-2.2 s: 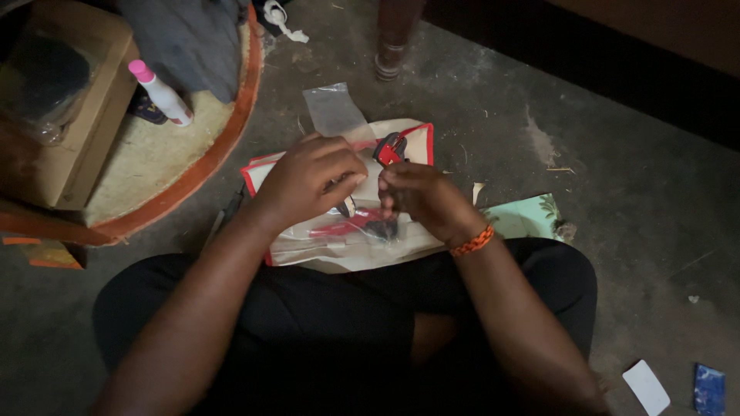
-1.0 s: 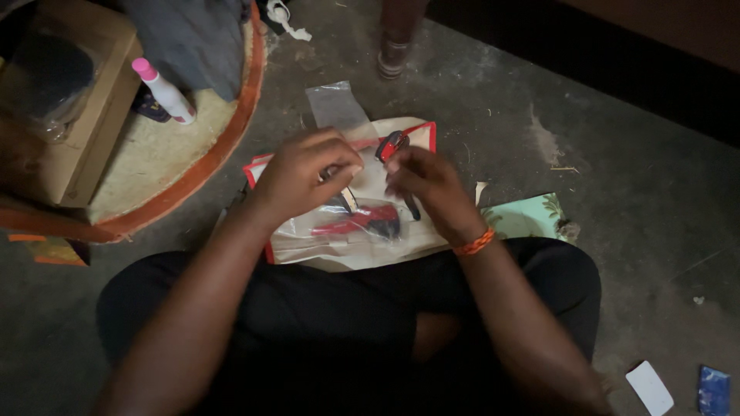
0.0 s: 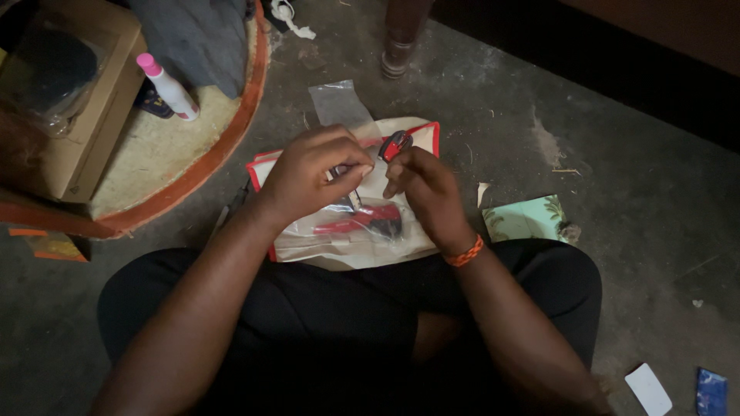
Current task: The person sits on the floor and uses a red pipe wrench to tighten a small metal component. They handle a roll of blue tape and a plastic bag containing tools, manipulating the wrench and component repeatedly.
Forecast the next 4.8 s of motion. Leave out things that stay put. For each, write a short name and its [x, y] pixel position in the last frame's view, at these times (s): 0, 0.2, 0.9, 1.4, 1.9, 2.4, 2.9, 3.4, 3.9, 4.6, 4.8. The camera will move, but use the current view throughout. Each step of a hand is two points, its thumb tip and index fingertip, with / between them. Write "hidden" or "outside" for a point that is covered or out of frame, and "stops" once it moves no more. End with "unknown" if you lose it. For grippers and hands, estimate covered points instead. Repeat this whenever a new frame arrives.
black LED strip reel with blue tape and wire lead: [347, 194] [348, 200] [347, 204] [346, 204] [352, 202] [360, 195] [365, 180] [355, 190] [351, 188] [343, 197] [340, 196]
left hand: [368, 171]/[362, 167] [368, 173]/[363, 169] [367, 177]/[364, 172] [365, 178]/[360, 172] [368, 176]/[365, 169] [366, 164]/[369, 153] [368, 159]/[365, 151] [366, 147]/[353, 145] [350, 136]/[344, 136] [333, 131]/[327, 127] [330, 127]/[324, 123]
right hand: [397, 171]/[391, 174] [396, 169]/[394, 181] [386, 180]/[393, 170] [380, 178]/[388, 175] [406, 160]/[391, 176] [389, 164]/[381, 162] [368, 201]/[366, 160] [368, 209]/[374, 190] [368, 204]/[379, 189] [363, 211]/[374, 202] [361, 214]/[367, 199]

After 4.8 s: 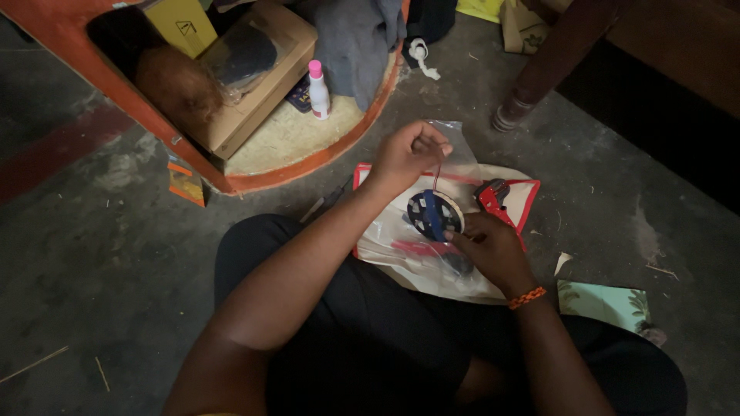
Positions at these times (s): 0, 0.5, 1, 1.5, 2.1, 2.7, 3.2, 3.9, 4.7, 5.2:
black LED strip reel with blue tape and wire lead: [435, 215] [443, 210] [446, 204] [448, 201] [437, 213] [442, 210] [452, 192] [439, 188] [426, 179] [435, 191]
left hand: [448, 151]/[442, 145] [442, 144]/[439, 140] [434, 133]/[435, 133] [448, 165]/[451, 157] [453, 158]/[461, 156] [461, 166]/[468, 162] [453, 144]/[454, 136] [451, 143]/[446, 137] [449, 141]/[441, 134] [455, 146]/[443, 146]
right hand: [449, 237]/[457, 225] [455, 229]/[467, 220] [461, 221]/[475, 211] [465, 217]/[473, 208] [459, 227]/[456, 222] [464, 222]/[456, 205] [456, 222]/[472, 211] [433, 231]/[450, 213] [458, 214]/[459, 207] [459, 213]/[459, 206]

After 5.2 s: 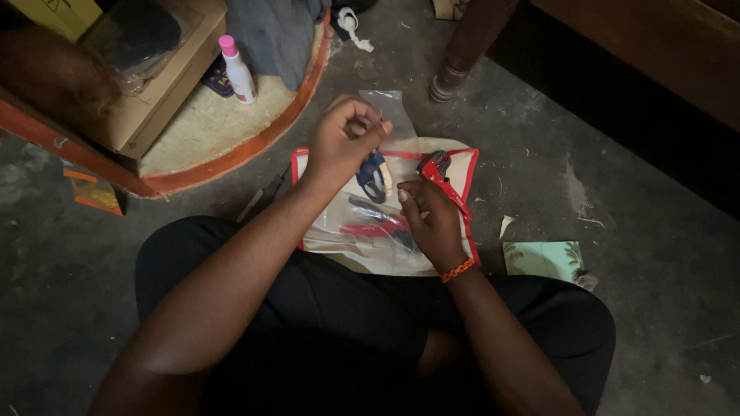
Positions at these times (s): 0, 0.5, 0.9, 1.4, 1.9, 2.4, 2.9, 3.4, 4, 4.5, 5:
black LED strip reel with blue tape and wire lead: [373, 176] [380, 160] [383, 173] [385, 158] [376, 174] [375, 183] [388, 170] [401, 180] [406, 209] [411, 228] [435, 195]
left hand: [389, 127]/[376, 127] [389, 128]/[376, 127] [392, 131]/[380, 132] [393, 134]/[381, 132] [392, 137]/[382, 135] [394, 140]/[382, 138] [394, 135]/[389, 131] [406, 156]/[400, 149] [423, 191]/[418, 180] [427, 207]/[431, 194] [438, 204]/[434, 177]
right hand: [400, 196]/[401, 189] [420, 183]/[422, 179] [411, 191]/[435, 157] [441, 176]/[442, 165] [436, 176]/[437, 165] [435, 178]/[436, 166] [439, 177]/[438, 167] [439, 174]/[444, 165] [427, 182]/[436, 181] [438, 195]/[443, 191] [463, 180]/[465, 179]

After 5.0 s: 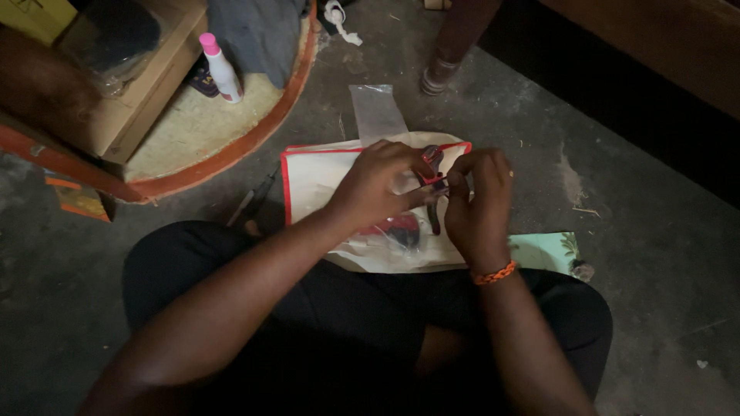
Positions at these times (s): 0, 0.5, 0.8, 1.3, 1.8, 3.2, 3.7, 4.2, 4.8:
black LED strip reel with blue tape and wire lead: [430, 192] [430, 205] [433, 204] [423, 216] [409, 230] [438, 208] [422, 189] [430, 193] [430, 196]
left hand: [434, 201]/[429, 174] [417, 202]/[427, 178] [425, 194]/[425, 175] [439, 208]/[435, 200] [430, 227]/[430, 208] [419, 213]/[437, 158] [408, 213]/[398, 176] [394, 198]/[408, 213] [408, 160]/[414, 181]
right hand: [458, 175]/[460, 175] [442, 186]/[448, 188] [458, 165]/[459, 167] [443, 180]/[447, 178] [439, 207]/[440, 205] [472, 169]/[473, 169] [486, 164]/[481, 163] [483, 165]/[480, 163] [476, 169]/[473, 165]

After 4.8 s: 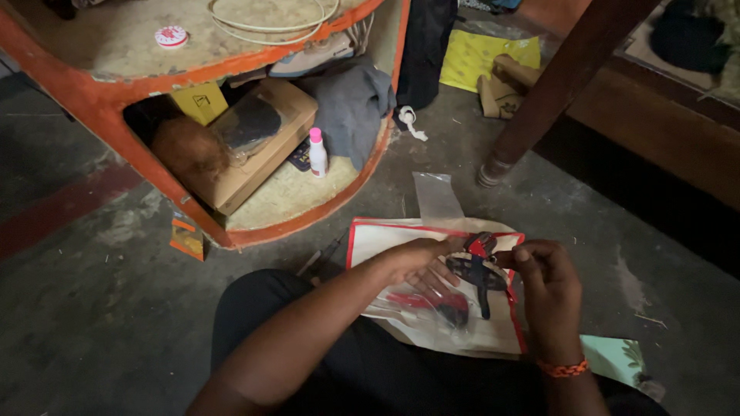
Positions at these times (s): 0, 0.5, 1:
black LED strip reel with blue tape and wire lead: [476, 272] [447, 221] [299, 181]
left hand: [457, 237]/[461, 257] [424, 214]/[420, 198] [282, 187]/[284, 187]
right hand: [521, 252]/[519, 248] [498, 260]/[497, 254] [456, 282]/[456, 272]

